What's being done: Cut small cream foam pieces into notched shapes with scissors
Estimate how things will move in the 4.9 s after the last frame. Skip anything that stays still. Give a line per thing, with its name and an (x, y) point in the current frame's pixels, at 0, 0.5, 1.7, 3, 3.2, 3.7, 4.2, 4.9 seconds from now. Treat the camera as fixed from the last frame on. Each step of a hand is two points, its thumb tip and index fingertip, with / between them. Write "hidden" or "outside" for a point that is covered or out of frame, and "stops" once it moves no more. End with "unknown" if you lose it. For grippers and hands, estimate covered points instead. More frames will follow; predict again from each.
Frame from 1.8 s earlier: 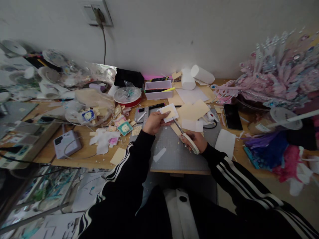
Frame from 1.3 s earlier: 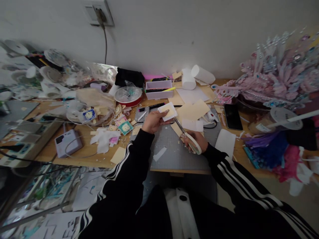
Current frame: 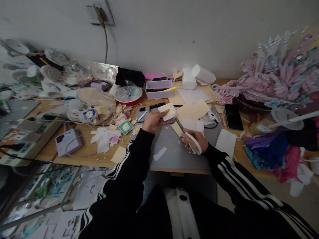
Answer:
cream-handled scissors: (187, 135) (187, 135) (185, 136) (184, 141) stops
right hand: (179, 138)/(182, 140) (179, 139)/(182, 139) (179, 140)/(182, 134) (224, 118)/(237, 115) (222, 117)/(236, 113) (224, 118)/(239, 113) (230, 124)/(233, 120) (188, 139)/(189, 134)

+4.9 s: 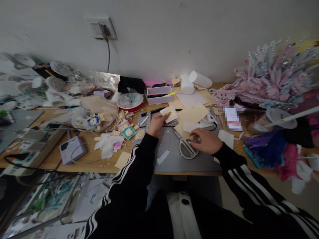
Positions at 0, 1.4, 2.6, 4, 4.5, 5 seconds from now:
right hand: (190, 141)/(190, 137) (233, 131)/(236, 124) (233, 121)/(235, 113) (233, 121)/(235, 115) (235, 124)/(236, 118) (234, 125)/(237, 118)

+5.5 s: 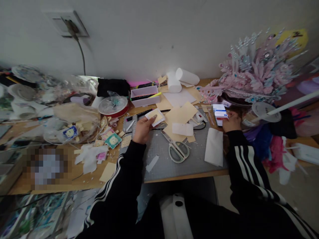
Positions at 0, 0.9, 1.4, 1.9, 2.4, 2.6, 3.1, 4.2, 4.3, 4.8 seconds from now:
cream-handled scissors: (175, 147) (175, 147) (175, 147) (175, 147) (174, 147) (171, 146) (182, 144) (180, 135) stops
right hand: (223, 121)/(225, 113) (223, 124)/(225, 117) (223, 124)/(224, 116) (223, 123)/(226, 117) (181, 158)/(178, 144) (178, 155)/(175, 144) (187, 160)/(178, 138) (177, 140)/(174, 134) (177, 141)/(173, 134) (175, 142)/(172, 135)

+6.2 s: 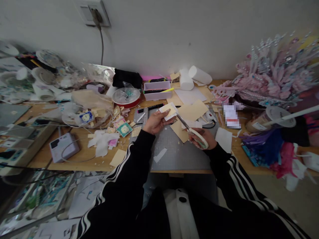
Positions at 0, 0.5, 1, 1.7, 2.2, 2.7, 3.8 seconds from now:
cream-handled scissors: (191, 131) (192, 131) (193, 131) (192, 131) (196, 131) (194, 122) (194, 119)
small cream foam piece with white backing: (169, 111) (169, 111) (169, 111) (169, 111) (167, 110) (179, 123) (183, 122)
left hand: (169, 111)/(172, 110) (169, 111)/(172, 110) (168, 111)/(171, 110) (169, 112)/(172, 111) (167, 110)/(170, 109) (183, 127)/(184, 120) (185, 127)/(182, 124)
right hand: (189, 136)/(183, 132) (189, 136)/(184, 133) (190, 136)/(183, 131) (188, 137)/(183, 132) (194, 136)/(188, 132) (187, 125)/(189, 124) (184, 122)/(188, 118)

